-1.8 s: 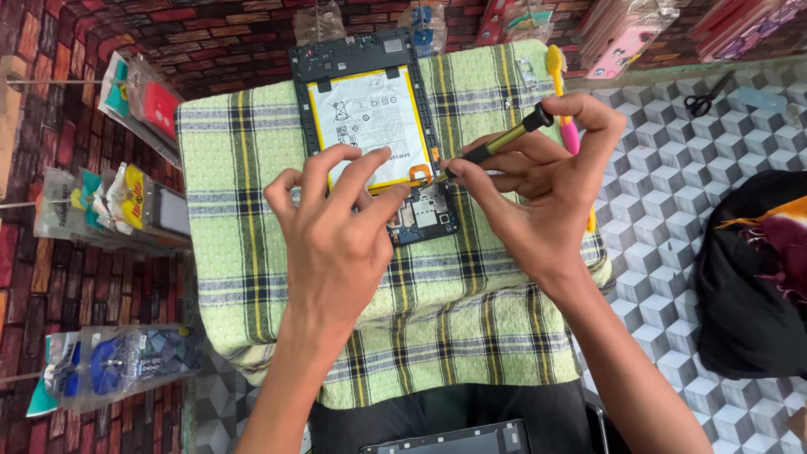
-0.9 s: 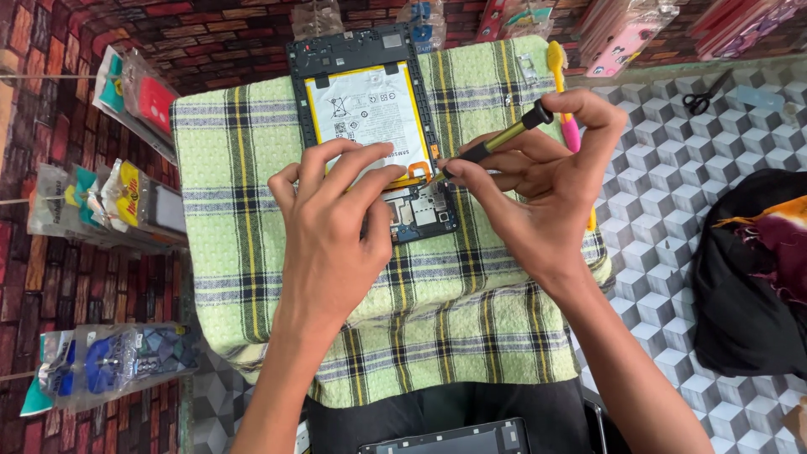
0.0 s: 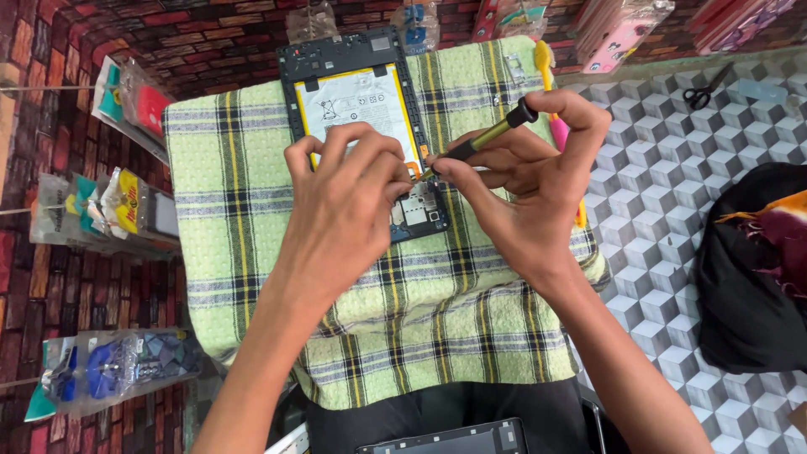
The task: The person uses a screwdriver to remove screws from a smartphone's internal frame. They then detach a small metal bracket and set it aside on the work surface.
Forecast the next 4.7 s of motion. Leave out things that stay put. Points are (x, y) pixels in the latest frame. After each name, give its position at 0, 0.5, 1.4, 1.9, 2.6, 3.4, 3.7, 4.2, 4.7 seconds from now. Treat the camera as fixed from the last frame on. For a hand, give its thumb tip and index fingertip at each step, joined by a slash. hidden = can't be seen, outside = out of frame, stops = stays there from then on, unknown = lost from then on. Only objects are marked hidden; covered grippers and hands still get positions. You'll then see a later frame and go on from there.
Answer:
green and black precision screwdriver: (489, 134) (508, 127) (505, 127) (488, 142) (475, 149) (475, 149) (472, 147) (488, 135) (479, 140)
left hand: (398, 186)/(399, 179) (399, 191)/(397, 185) (400, 195)/(402, 185) (382, 194)/(398, 181) (366, 190)/(398, 190) (367, 192)/(395, 190) (364, 193)/(396, 195) (339, 168)/(366, 160) (359, 190)/(387, 180)
right hand: (452, 161)/(532, 118) (463, 148)/(556, 100) (458, 149)/(548, 107) (453, 167)/(531, 124) (445, 175)/(517, 133) (442, 172)/(513, 133) (439, 171)/(510, 131) (453, 160)/(528, 124) (450, 161)/(520, 126)

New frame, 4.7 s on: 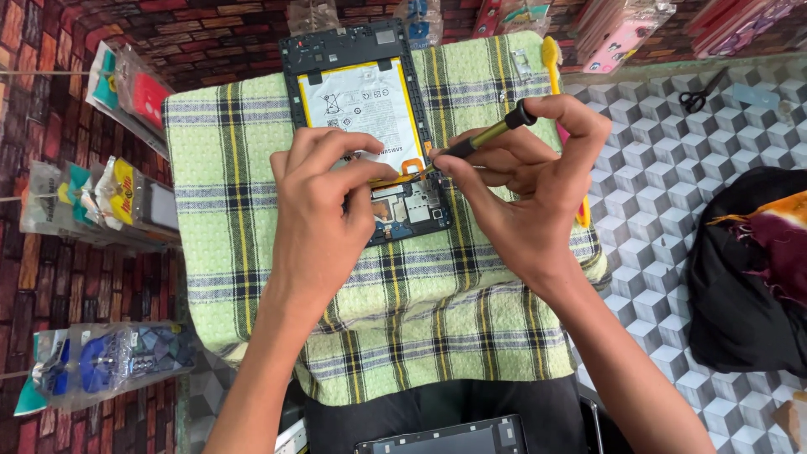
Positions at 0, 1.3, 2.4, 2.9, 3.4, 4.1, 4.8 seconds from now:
green and black precision screwdriver: (485, 135) (532, 123) (537, 128) (519, 124) (476, 118) (494, 146) (556, 121)
small silver metal bracket: (419, 203) (419, 203) (419, 203) (419, 203) (419, 203) (452, 202) (496, 166)
left hand: (361, 184)/(390, 175) (376, 169)/(393, 176) (374, 180)/(371, 172) (375, 191)/(373, 183) (378, 192)/(374, 180) (355, 181)/(359, 175) (375, 195)/(377, 190)
right hand: (455, 157)/(529, 122) (491, 139)/(584, 106) (504, 132)/(586, 97) (490, 132)/(568, 94) (468, 157)/(441, 146) (471, 184)/(475, 179) (525, 157)/(530, 134)

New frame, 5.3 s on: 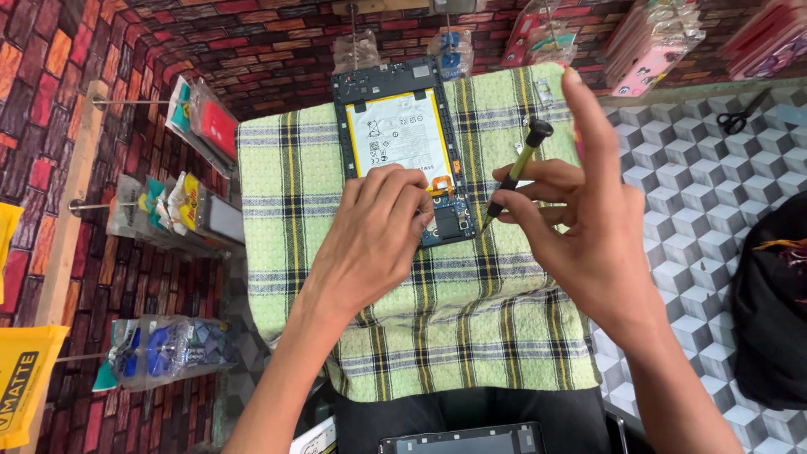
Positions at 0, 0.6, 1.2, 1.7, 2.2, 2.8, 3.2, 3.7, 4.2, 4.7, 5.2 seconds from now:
green and black precision screwdriver: (518, 168) (591, 138) (552, 151) (513, 178) (517, 177) (513, 185) (520, 186) (503, 179) (494, 188) (500, 177) (484, 190)
left hand: (425, 216)/(419, 211) (455, 185)/(457, 182) (444, 199)/(456, 185) (412, 236)/(459, 218) (414, 238)/(461, 218) (415, 235)/(452, 211) (413, 232)/(445, 209) (419, 231)/(450, 218) (423, 234)/(456, 230) stops
right hand: (507, 196)/(560, 100) (575, 155)/(656, 86) (533, 168)/(601, 117) (497, 194)/(558, 161) (495, 184)/(554, 151) (494, 189)/(552, 159) (500, 188)/(559, 160) (485, 197)/(529, 147) (491, 207)/(509, 155) (489, 200)/(533, 139) (486, 212)/(504, 165)

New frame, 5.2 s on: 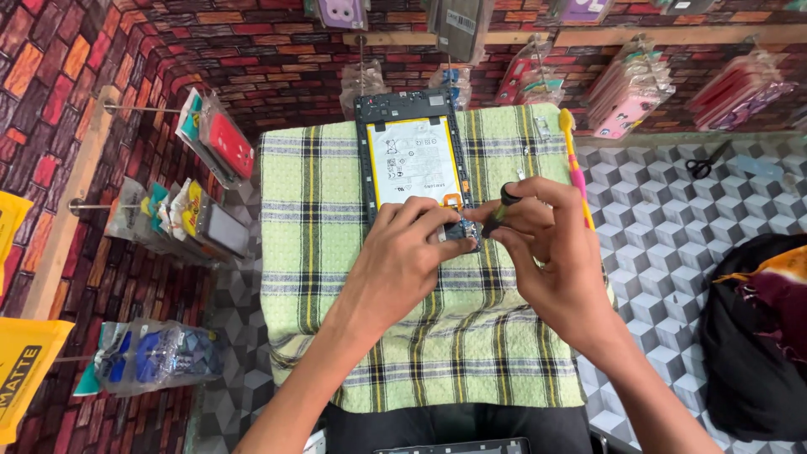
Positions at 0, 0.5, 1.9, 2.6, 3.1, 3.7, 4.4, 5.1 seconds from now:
green and black precision screwdriver: (498, 213) (526, 202) (518, 204) (550, 194) (584, 182) (585, 189) (508, 203) (508, 202)
left hand: (433, 255)/(469, 246) (432, 252)/(468, 248) (429, 251)/(463, 230) (456, 259)/(472, 242) (458, 259)/(469, 257) (458, 248)/(471, 234) (438, 270)/(469, 243) (426, 274)/(464, 250)
right hand: (497, 234)/(518, 192) (513, 227)/(561, 182) (506, 225)/(559, 173) (538, 222)/(590, 164) (572, 211)/(635, 143) (573, 215)/(639, 145) (496, 231)/(534, 171) (494, 228)/(530, 175)

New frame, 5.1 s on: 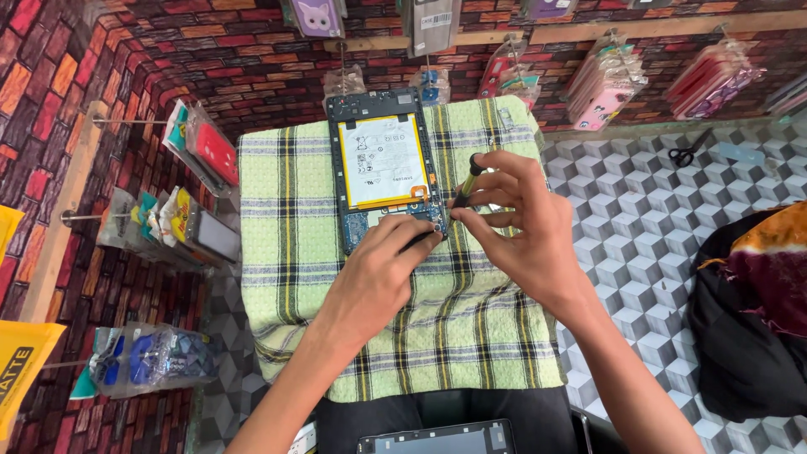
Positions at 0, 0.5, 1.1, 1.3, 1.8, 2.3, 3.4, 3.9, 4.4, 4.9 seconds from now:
green and black precision screwdriver: (468, 185) (468, 186) (460, 202) (466, 192) (465, 192) (468, 188) (530, 160) (553, 151) (564, 150) (557, 153)
left hand: (399, 260)/(434, 235) (399, 262)/(433, 235) (401, 263)/(433, 236) (402, 263)/(434, 236) (403, 265)/(436, 237) (404, 263)/(437, 235) (424, 242)/(433, 238) (419, 238)/(433, 233) (413, 234)/(432, 228) (429, 229)/(435, 226)
right hand: (458, 212)/(485, 158) (459, 211)/(484, 158) (465, 221)/(475, 181) (458, 210)/(491, 162) (464, 216)/(478, 169) (466, 208)/(493, 163) (519, 181)/(576, 131) (539, 173)/(605, 129) (549, 170)/(618, 126) (544, 171)/(612, 125)

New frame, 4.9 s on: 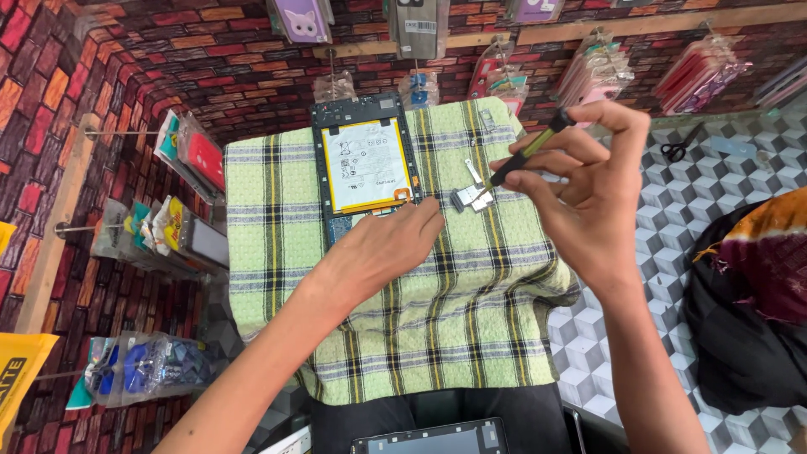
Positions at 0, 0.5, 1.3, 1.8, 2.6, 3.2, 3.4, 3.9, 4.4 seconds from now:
green and black precision screwdriver: (530, 149) (596, 125) (583, 128) (528, 147) (552, 137) (494, 186) (454, 211) (474, 156) (492, 104)
small silver metal bracket: (473, 197) (473, 197) (473, 197) (473, 197) (523, 162) (498, 202) stops
left hand: (412, 230)/(417, 226) (406, 238)/(414, 227) (422, 240)/(420, 232) (407, 238)/(421, 229) (406, 232)/(409, 224) (390, 244)/(419, 217) (367, 219)/(375, 206) (350, 245)/(337, 206) (351, 244)/(340, 211)
right hand: (518, 168)/(579, 119) (569, 149)/(657, 111) (558, 153)/(642, 107) (532, 178)/(531, 114) (529, 145)/(534, 144) (477, 211)/(474, 200) (445, 232)/(444, 224) (488, 180)/(484, 174) (481, 122)/(486, 119)

